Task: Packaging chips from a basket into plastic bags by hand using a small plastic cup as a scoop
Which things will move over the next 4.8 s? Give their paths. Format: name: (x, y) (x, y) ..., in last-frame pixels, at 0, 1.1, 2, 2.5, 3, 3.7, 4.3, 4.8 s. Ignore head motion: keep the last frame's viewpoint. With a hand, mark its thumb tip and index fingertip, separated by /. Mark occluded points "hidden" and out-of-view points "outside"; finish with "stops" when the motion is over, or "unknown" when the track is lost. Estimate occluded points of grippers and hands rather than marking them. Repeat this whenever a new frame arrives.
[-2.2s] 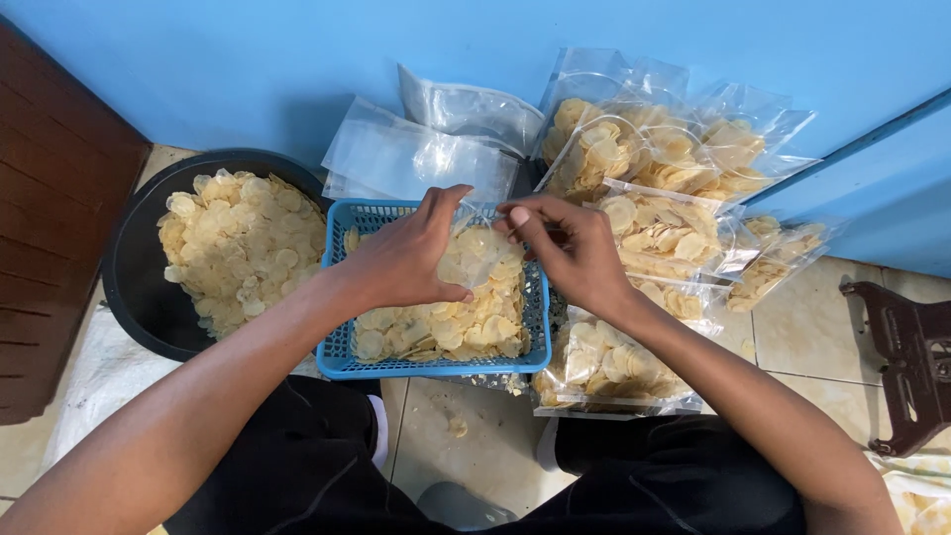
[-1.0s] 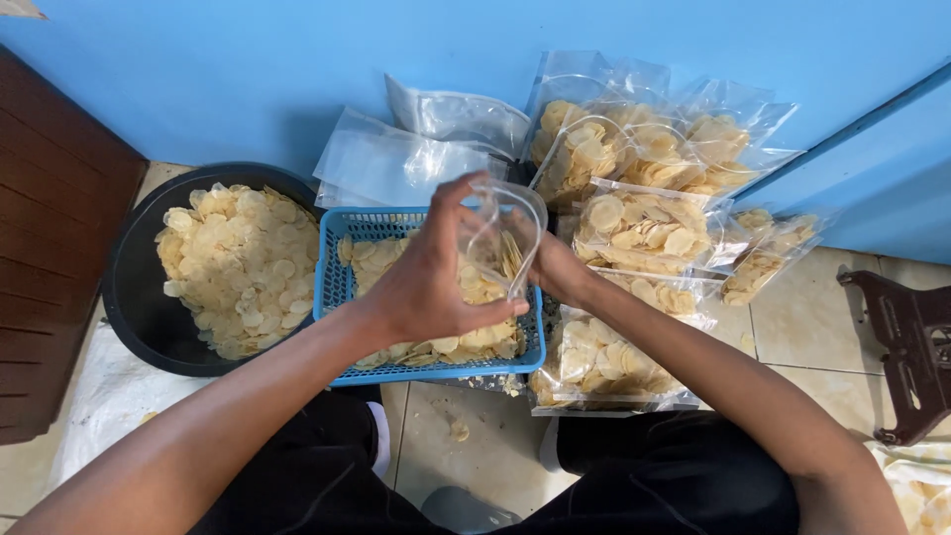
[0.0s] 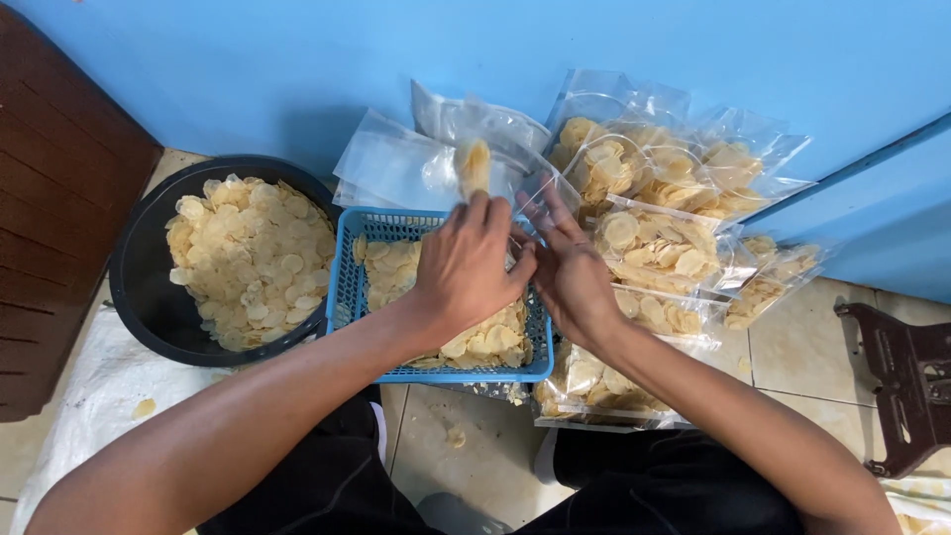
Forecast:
clear plastic bag with a few chips: (502, 181) (533, 237) (535, 244) (548, 264) (564, 323) (561, 329) (518, 259) (519, 258)
left hand: (528, 245)/(506, 207) (557, 329)/(543, 319) (477, 156)/(473, 171) (486, 174)/(478, 184) (459, 348)/(541, 236) (481, 328)/(523, 253) (518, 321)/(503, 211) (540, 296)/(517, 206)
right hand: (546, 225)/(545, 175) (526, 225)/(514, 183) (510, 223)/(484, 199) (507, 260)/(480, 203) (593, 327)/(508, 315) (520, 343)/(481, 311) (561, 309)/(518, 262) (539, 306)/(497, 267)

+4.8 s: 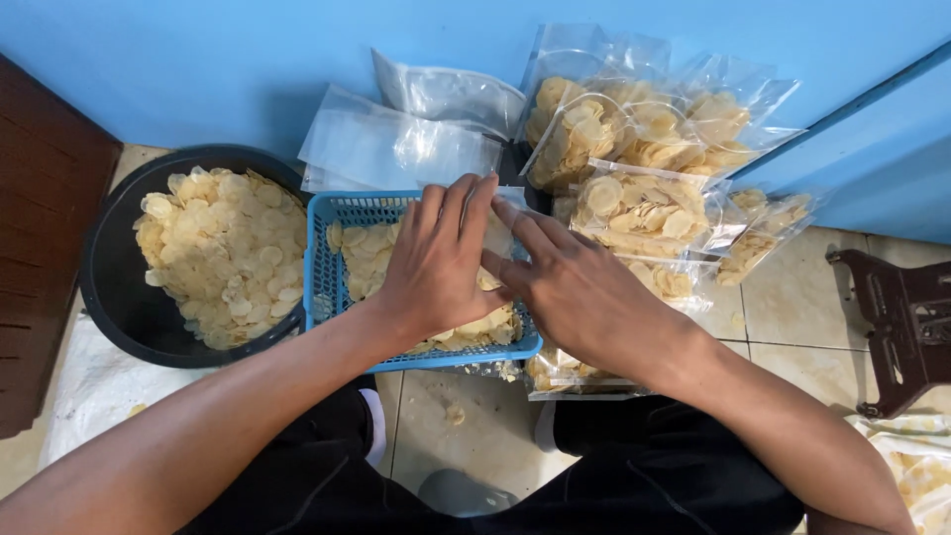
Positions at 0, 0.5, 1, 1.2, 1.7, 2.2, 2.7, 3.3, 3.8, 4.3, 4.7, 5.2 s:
clear plastic bag with a few chips: (498, 238) (430, 236) (452, 240) (440, 237) (452, 242) (451, 243) (464, 248) (436, 227) (437, 217) (432, 218) (441, 225) (448, 231)
left hand: (523, 274)/(492, 181) (440, 273)/(421, 174) (450, 286)/(447, 190) (443, 281)/(433, 183) (451, 290)/(447, 190) (452, 291)/(446, 190) (460, 297)/(458, 199) (458, 279)/(439, 168) (451, 251)/(425, 151) (446, 253)/(421, 152) (451, 268)/(434, 166) (454, 276)/(440, 168)
right hand: (522, 286)/(475, 249) (521, 249)/(501, 234) (504, 251)/(502, 253) (498, 253)/(484, 248) (496, 271)/(472, 251) (494, 260)/(492, 246) (532, 194)/(515, 190) (537, 173)/(513, 201) (499, 262)/(489, 255) (502, 265)/(491, 256) (500, 286)/(490, 276) (505, 236)/(506, 233)

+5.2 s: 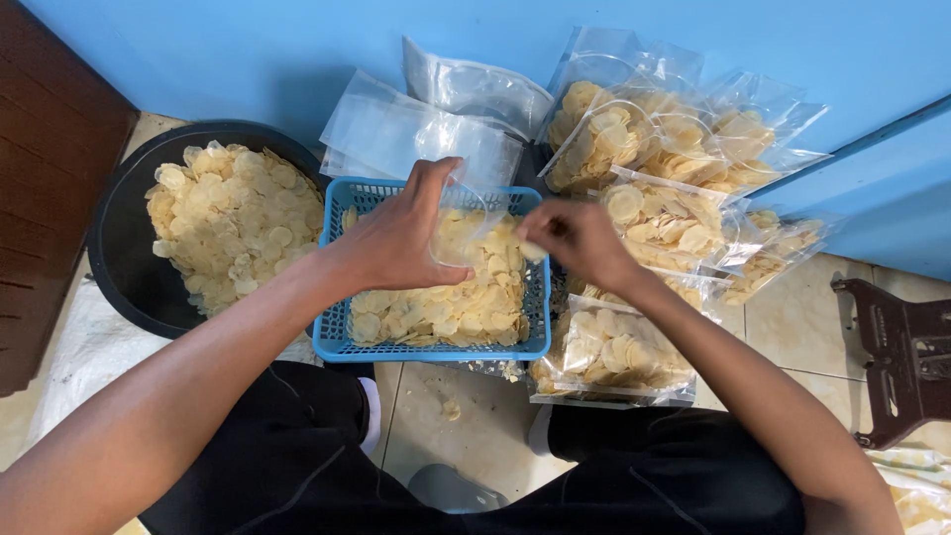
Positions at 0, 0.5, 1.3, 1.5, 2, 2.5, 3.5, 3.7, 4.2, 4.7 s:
clear plastic bag with a few chips: (467, 226) (486, 241) (480, 234) (475, 235) (481, 236) (465, 229) stops
left hand: (469, 271)/(465, 163) (480, 290)/(488, 180) (476, 281)/(480, 176) (473, 281)/(475, 173) (480, 283)/(482, 178) (470, 274)/(468, 172) (470, 268)/(463, 168) stops
right hand: (521, 236)/(523, 233) (537, 225)/(525, 205) (504, 272)/(501, 269) (509, 272)/(508, 269) (505, 272)/(503, 262) (504, 277)/(496, 270) (510, 292)/(490, 275) (511, 307)/(491, 293) (492, 307)/(492, 298) (502, 309)/(499, 296)

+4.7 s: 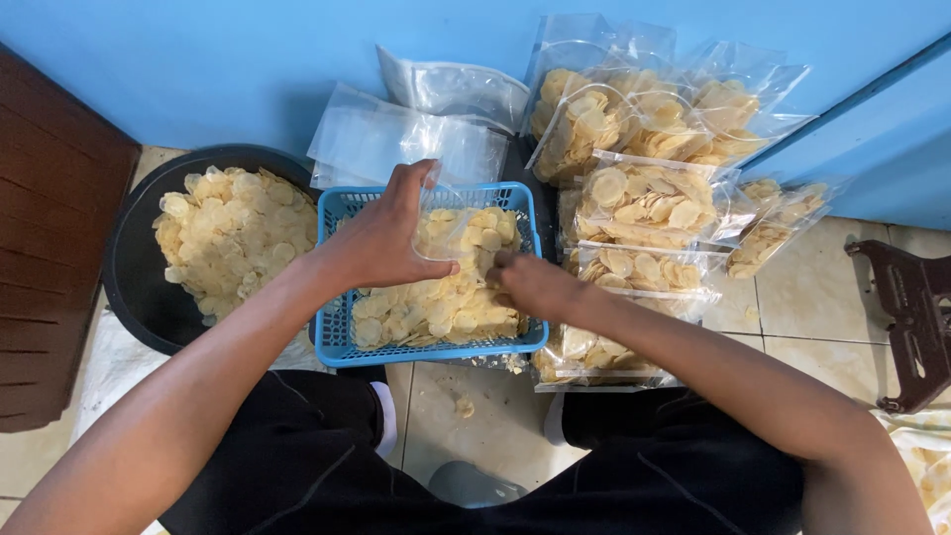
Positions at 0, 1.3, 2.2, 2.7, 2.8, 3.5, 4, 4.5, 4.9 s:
clear plastic bag with a few chips: (443, 223) (452, 229) (440, 186) (460, 212) (449, 210) (441, 216) (460, 228) (469, 228) (475, 224)
round pale yellow chips: hidden hidden hidden hidden hidden (496, 209) (495, 180) hidden hidden
left hand: (455, 262)/(439, 166) (458, 277)/(448, 171) (458, 242)/(430, 126) (472, 252)/(457, 146) (461, 255)/(445, 148) (459, 258)/(433, 147) (477, 275)/(464, 167) (478, 285)/(465, 170) (497, 274)/(454, 156)
right hand: (499, 302)/(495, 290) (512, 193)/(502, 192) (507, 244)/(496, 227) (468, 243)/(472, 239) (488, 254)/(478, 252) (505, 214)/(500, 214) (504, 190)/(495, 191) (504, 200)/(488, 189) (504, 236)/(498, 232)

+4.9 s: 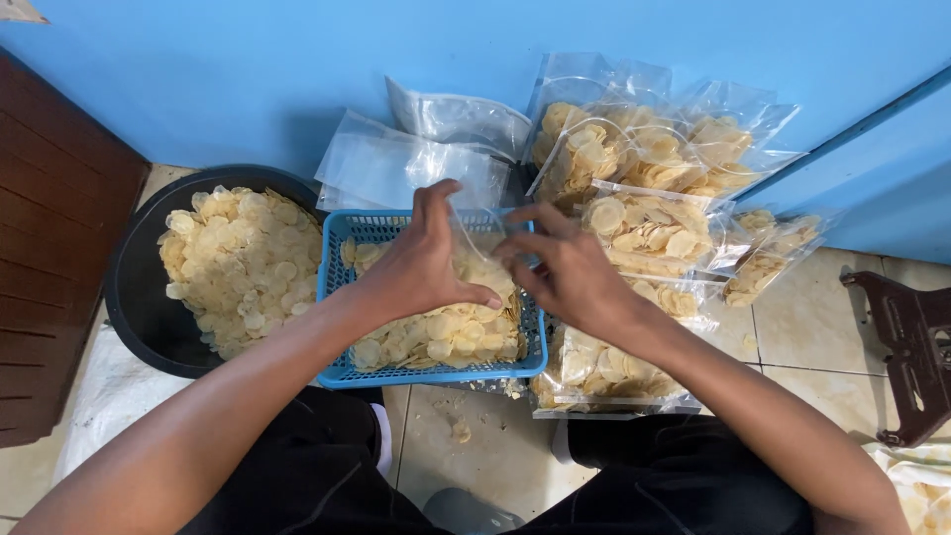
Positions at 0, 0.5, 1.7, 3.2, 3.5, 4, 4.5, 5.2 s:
clear plastic bag with a few chips: (478, 250) (491, 280) (456, 252) (466, 264) (464, 263) stops
left hand: (499, 299)/(459, 184) (496, 376)/(490, 196) (472, 311)/(450, 196) (480, 323)/(461, 205) (479, 323)/(459, 203) (473, 322)/(459, 202) stops
right hand: (507, 262)/(501, 259) (524, 267)/(524, 281) (506, 290)/(504, 291) (537, 207)/(510, 213) (504, 283)/(511, 286) (505, 307)/(509, 309) (516, 270)/(506, 266) (492, 282)/(495, 276)

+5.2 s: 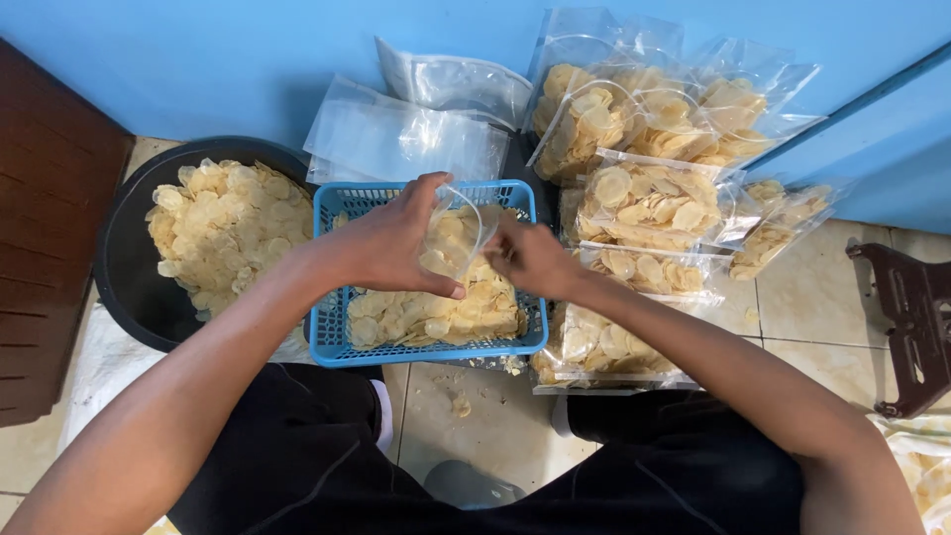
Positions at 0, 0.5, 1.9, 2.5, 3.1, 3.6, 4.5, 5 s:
left hand: (468, 296)/(449, 173) (471, 303)/(457, 179) (457, 302)/(442, 177) (469, 302)/(452, 178) (463, 297)/(446, 174) (488, 302)/(468, 173) (469, 290)/(453, 174) (466, 290)/(447, 171)
right hand: (490, 258)/(493, 252) (504, 207)/(496, 197) (497, 274)/(484, 262) (490, 262)/(492, 272) (500, 226)/(501, 220) (507, 234)/(479, 221) (485, 255)/(479, 258) (508, 227)/(506, 209)

